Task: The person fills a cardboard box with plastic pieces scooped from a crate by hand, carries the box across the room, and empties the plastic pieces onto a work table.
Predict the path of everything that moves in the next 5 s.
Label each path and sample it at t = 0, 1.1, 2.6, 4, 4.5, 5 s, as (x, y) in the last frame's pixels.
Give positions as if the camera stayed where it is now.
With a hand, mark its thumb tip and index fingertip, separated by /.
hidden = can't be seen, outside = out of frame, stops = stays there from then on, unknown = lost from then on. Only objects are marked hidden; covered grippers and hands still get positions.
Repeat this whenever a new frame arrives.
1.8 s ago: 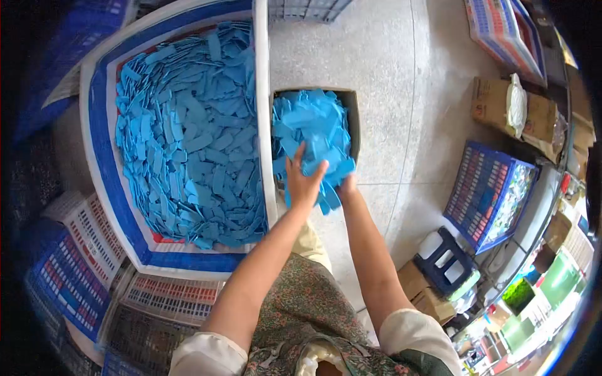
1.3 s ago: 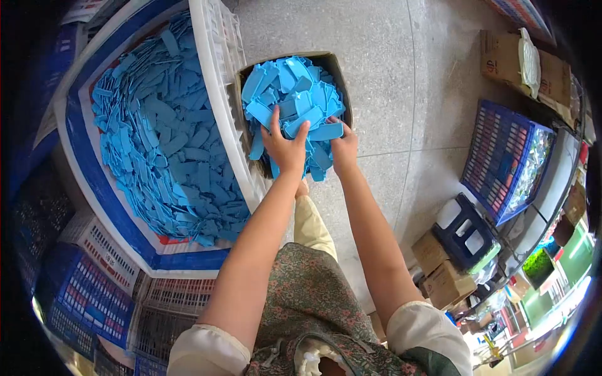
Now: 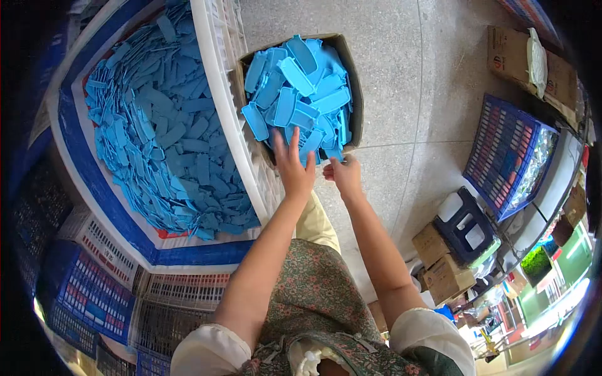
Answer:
left hand: (309, 152)/(293, 130) (300, 174)/(299, 170) (324, 111)/(320, 85) (149, 207)/(146, 206) (140, 188)/(129, 182) (155, 220)/(137, 212)
right hand: (331, 155)/(331, 160) (307, 157)/(315, 158) (336, 123)/(346, 102) (169, 198)/(184, 172) (154, 185)/(160, 174) (171, 216)/(176, 206)

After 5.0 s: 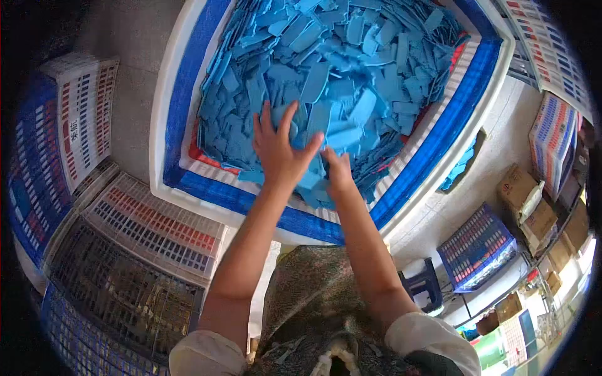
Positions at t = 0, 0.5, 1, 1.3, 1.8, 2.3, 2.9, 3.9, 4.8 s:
bunch of blue plastic pieces: (320, 118) (365, 156) (419, 170) (469, 196) (460, 159) (452, 153) (453, 155) stops
left hand: (320, 137)/(294, 104) (381, 189)/(355, 148) (453, 217)/(436, 179) (497, 247)/(498, 213) (482, 188)/(487, 164) (475, 175)/(479, 153) (474, 173)/(480, 151) (474, 164)/(482, 144) (473, 144)/(477, 126)
right hand: (323, 148)/(323, 140) (375, 191)/(373, 178) (431, 212)/(426, 201) (470, 238)/(470, 216) (465, 185)/(459, 178) (459, 177)/(459, 170) (467, 183)/(466, 183) (472, 186)/(479, 181) (470, 180)/(478, 175)

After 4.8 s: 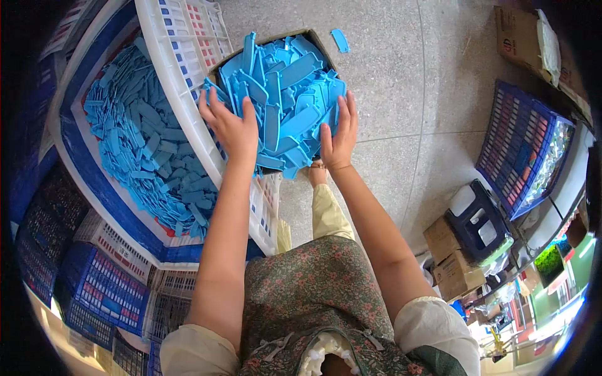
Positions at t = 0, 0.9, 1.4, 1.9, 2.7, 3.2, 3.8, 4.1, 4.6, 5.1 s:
flat blue plastic piece: hidden hidden hidden hidden (361, 92) (361, 92) (360, 95) (359, 96) (354, 65) (331, 48)
flat blue plastic piece: hidden hidden hidden hidden (285, 164) (285, 164) (285, 164) (292, 154) (316, 145) (345, 135)
left hand: (249, 97)/(216, 85) (264, 108)/(234, 92) (250, 128)/(223, 113) (280, 144)/(245, 133) (302, 248)/(287, 236) (357, 330)/(356, 323) (289, 152)/(281, 164) (296, 145)/(291, 150) (330, 130)/(323, 126) (343, 133)/(340, 130)

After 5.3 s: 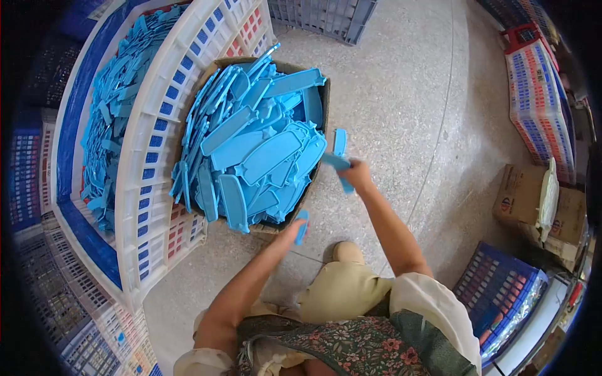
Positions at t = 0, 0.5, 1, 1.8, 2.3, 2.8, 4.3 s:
flat blue plastic piece: (340, 142) (340, 142) (339, 136) (333, 111) hidden hidden hidden
flat blue plastic piece: (338, 164) (335, 209) (326, 213) (335, 112) hidden hidden hidden
flat blue plastic piece: (301, 227) (332, 214) (327, 214) (339, 114) hidden hidden hidden
left hand: (308, 218)/(307, 218) (325, 197)/(332, 195) (326, 208)/(332, 205) (342, 195)/(351, 196) (334, 214)/(339, 215) (306, 223)/(311, 224) (220, 214)/(227, 230)
right hand: (340, 172)/(344, 170) (337, 206)/(343, 196) (336, 140)/(351, 134) (343, 114)/(350, 104) (326, 105)/(334, 94) (320, 104)/(324, 105) (291, 61)/(287, 57)

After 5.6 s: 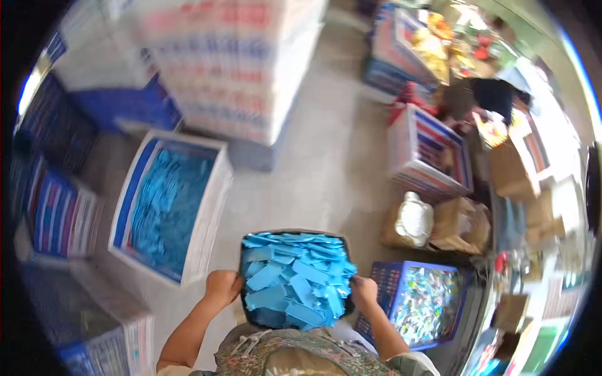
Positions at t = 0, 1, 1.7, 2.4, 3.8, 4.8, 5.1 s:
open brown cardboard box: (296, 279) outside outside outside outside outside outside
left hand: (243, 280)/(237, 285) outside outside outside outside outside outside
right hand: (351, 283)/(353, 283) outside outside outside outside unknown

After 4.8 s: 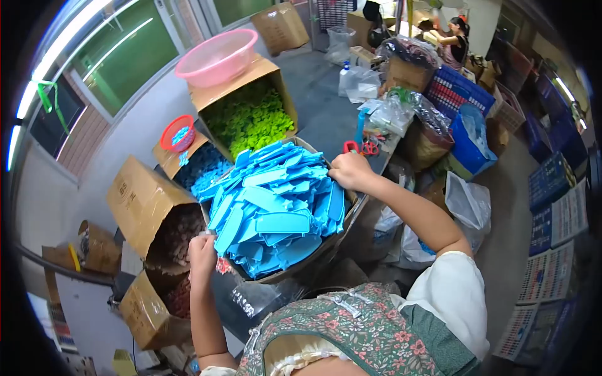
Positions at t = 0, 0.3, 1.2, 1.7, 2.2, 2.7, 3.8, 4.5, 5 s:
open brown cardboard box: (277, 210) (285, 195) (292, 166) (292, 178) (291, 181) (291, 178) (286, 176) (311, 140) (310, 134)
slim blue bottle: (361, 125) (361, 125) (361, 125) (362, 123) (395, 123) (406, 166) stops
left hand: (214, 237)/(214, 246) (223, 216)/(220, 226) (244, 198)/(241, 207) (245, 199)/(241, 208) (243, 202)/(239, 212) (244, 200)/(241, 209) (242, 198)/(244, 206) (282, 156)/(282, 159) (292, 156)/(293, 157)
right hand: (330, 174)/(337, 176) (335, 165)/(342, 169) (328, 141)/(336, 148) (357, 116)/(366, 115) (393, 116)/(400, 113) (372, 124)/(374, 126) (334, 147)/(339, 148) (341, 112)/(347, 108) (333, 108)/(339, 106)

